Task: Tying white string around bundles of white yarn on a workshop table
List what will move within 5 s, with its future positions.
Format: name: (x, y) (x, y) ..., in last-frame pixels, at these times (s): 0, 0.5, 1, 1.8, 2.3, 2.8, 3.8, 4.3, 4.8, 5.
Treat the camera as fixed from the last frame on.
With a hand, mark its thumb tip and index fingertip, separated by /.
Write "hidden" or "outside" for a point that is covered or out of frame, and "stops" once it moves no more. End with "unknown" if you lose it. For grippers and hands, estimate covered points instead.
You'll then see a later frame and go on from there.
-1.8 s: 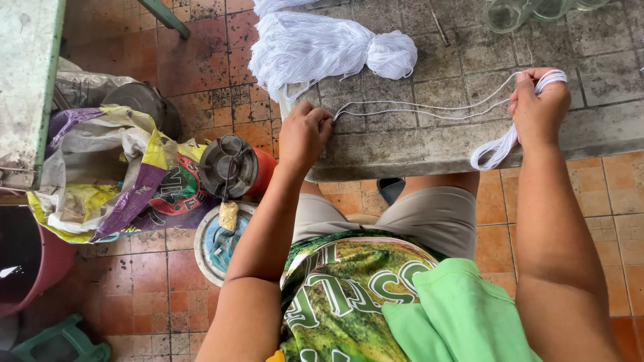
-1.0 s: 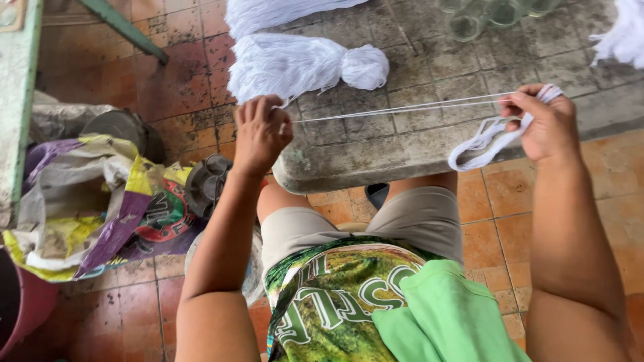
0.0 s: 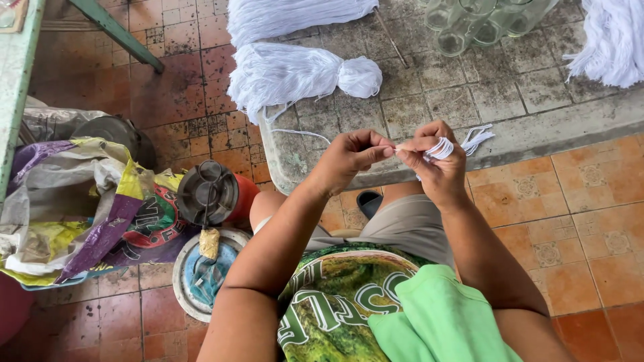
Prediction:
bunch of white strings: (443, 149) (400, 151) (427, 141) (407, 159) (498, 130) (453, 132) (491, 141) (474, 148) (466, 153) (466, 154)
single white string: (393, 150) (303, 139) (389, 138) (395, 144) (415, 148) hidden hidden hidden hidden hidden
single white string: hidden hidden hidden hidden hidden hidden (429, 110) (413, 111) (381, 110) (381, 109)
left hand: (392, 150)/(388, 151) (386, 145)/(387, 142) (386, 145)/(383, 139) (380, 142)/(381, 138) (383, 160)/(389, 150) (354, 94)/(354, 88) (390, 108)/(385, 82) (357, 123)/(343, 125) (284, 120)/(285, 117) (285, 119)/(284, 114)
right hand: (399, 151)/(402, 144) (386, 146)/(382, 149) (397, 135)/(398, 137) (422, 140)/(419, 150) (557, 75)/(582, 43) (393, 86)/(394, 83) (493, 130)/(499, 122) (474, 98)/(477, 102) (471, 93)/(472, 97) (471, 94)/(472, 98)

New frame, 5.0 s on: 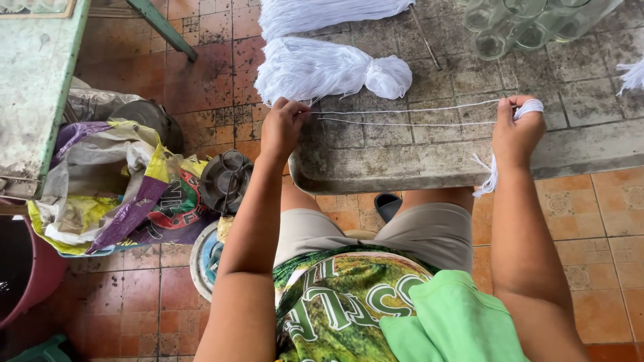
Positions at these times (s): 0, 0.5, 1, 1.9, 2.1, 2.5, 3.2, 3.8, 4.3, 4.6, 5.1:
bunch of white strings: (494, 164) (494, 166) (512, 149) (555, 105) (552, 105) (418, 128) (418, 133) (416, 115) (429, 108) stops
single white string: (408, 111) (412, 111) (421, 109) (416, 106) (415, 105) (382, 106) (374, 113) (318, 129) (318, 133) (314, 135) (320, 133)
left hand: (307, 114)/(307, 109) (321, 115)/(318, 117) (314, 111)/(315, 114) (322, 119)/(317, 113) (318, 117)/(313, 113) (380, 98)/(396, 88) (330, 145)/(333, 139) (388, 100)/(396, 88) (387, 107)/(391, 92) (391, 108)/(390, 105) (389, 106)/(389, 110)
right hand: (506, 100)/(507, 104) (506, 102)/(508, 105) (521, 97)/(526, 100) (522, 92)/(553, 73) (515, 92)/(547, 74) (379, 127)/(387, 104) (423, 83)/(451, 63) (386, 111)/(394, 87) (396, 106)/(411, 77) (396, 106)/(415, 75) (400, 101)/(411, 78)

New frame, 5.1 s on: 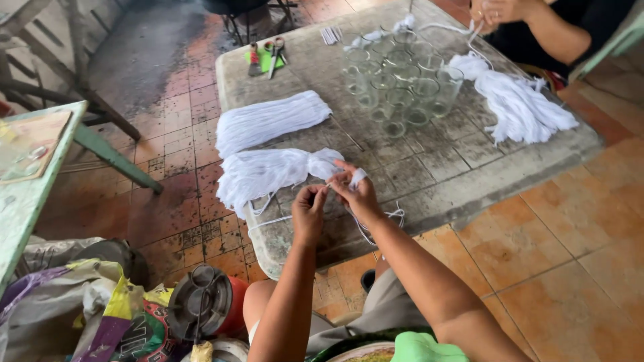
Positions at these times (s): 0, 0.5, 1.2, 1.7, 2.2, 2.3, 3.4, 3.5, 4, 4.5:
bunch of white strings: (357, 179) (345, 210) (350, 216) (347, 223) (347, 224) (347, 225) (344, 219) (343, 218) (344, 214) (335, 219)
right hand: (332, 180)/(335, 164) (330, 193)/(330, 193) (331, 190)/(333, 192) (329, 189)/(328, 191) (324, 193)/(329, 189) (323, 193)/(328, 190) (332, 190)/(334, 193) (335, 188)/(337, 192) (348, 187)/(347, 190) (327, 206)/(335, 211)

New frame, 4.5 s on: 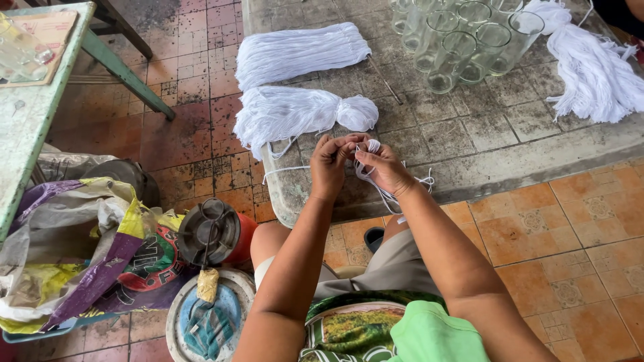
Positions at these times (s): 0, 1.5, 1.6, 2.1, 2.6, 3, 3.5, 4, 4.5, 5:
bunch of white strings: (364, 171) (375, 169) (376, 164) (369, 165) (367, 165) (372, 162) (389, 155) (390, 157) (549, 142) (396, 94)
single white string: (290, 169) (294, 166) (297, 166) (295, 166) (293, 165) (296, 167) (308, 176) (318, 179) hidden hidden
left hand: (354, 142)/(355, 137) (363, 147)/(362, 142) (365, 146)/(361, 143) (345, 136)/(345, 141) (352, 138)/(350, 141) (361, 145)/(363, 148) (377, 179)/(376, 181) (380, 196)/(381, 194) (348, 139)/(353, 134) (345, 130)/(347, 120)
right hand: (357, 156)/(365, 162) (384, 129)/(381, 142) (378, 129)/(378, 137) (358, 151)/(361, 159) (354, 159)/(360, 166) (347, 177)/(340, 172) (356, 168)/(377, 105) (357, 175)/(357, 122) outside (375, 99)/(372, 90)

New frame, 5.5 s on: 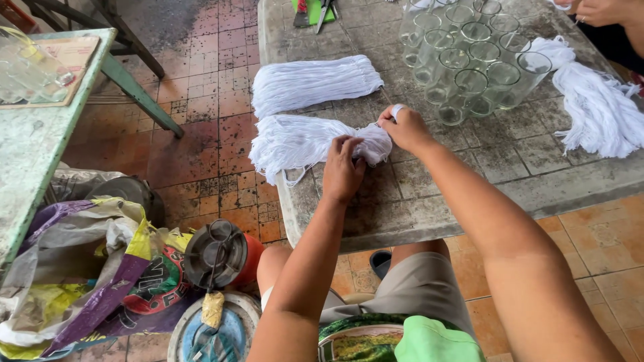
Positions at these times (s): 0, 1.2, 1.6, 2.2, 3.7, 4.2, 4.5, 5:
bunch of white strings: (396, 112) (459, 220) (462, 205) (460, 208) (508, 209) (432, 227) (444, 235) (390, 257)
single white string: hidden (427, 179) (396, 174) (400, 173) (409, 176) (343, 213) (342, 211) (335, 213)
left hand: (362, 161)/(362, 141) (402, 189)/(402, 180) (321, 186)/(318, 184) (332, 175)/(331, 176) (316, 201)/(308, 190) (400, 213)/(399, 189) (397, 216)/(396, 214) (397, 241)/(403, 242)
right hand: (381, 122)/(382, 122) (457, 179)/(454, 179) (471, 160)/(470, 160) (472, 157)/(473, 160) (503, 153)/(531, 127) (402, 217)/(412, 184) (406, 221)/(432, 187) (389, 230)/(373, 218)

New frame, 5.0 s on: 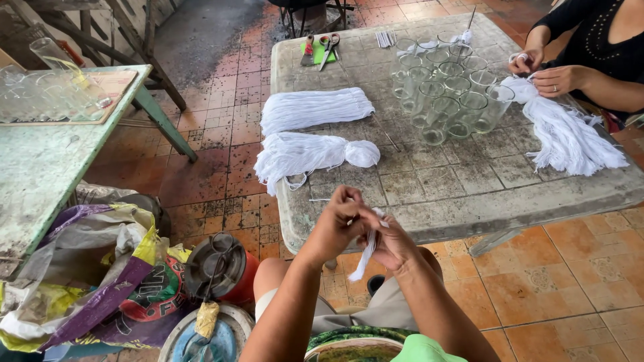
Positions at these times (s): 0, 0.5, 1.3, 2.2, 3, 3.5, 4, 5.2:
bunch of white strings: (370, 244) (400, 216) (387, 223) (513, 187) (436, 188) (467, 217) (463, 240) (462, 232)
single white string: (322, 200) (370, 207) (379, 210) hidden hidden hidden hidden hidden
single white string: hidden hidden hidden hidden (366, 163) (418, 187) (405, 178) (402, 196)
left hand: (372, 221)/(376, 220) (359, 208)/(362, 206) (369, 211)/(369, 207) (362, 179)/(364, 174) (350, 175)/(356, 153) (355, 170)/(358, 156) (360, 188)/(355, 192) (327, 205)/(326, 202)
right hand: (368, 219)/(357, 211) (374, 214)/(373, 215) (404, 201)/(397, 210) (491, 163)/(511, 150) (371, 165)/(373, 166) (495, 220)/(496, 221) (451, 173)/(451, 175) (473, 169)/(472, 170)

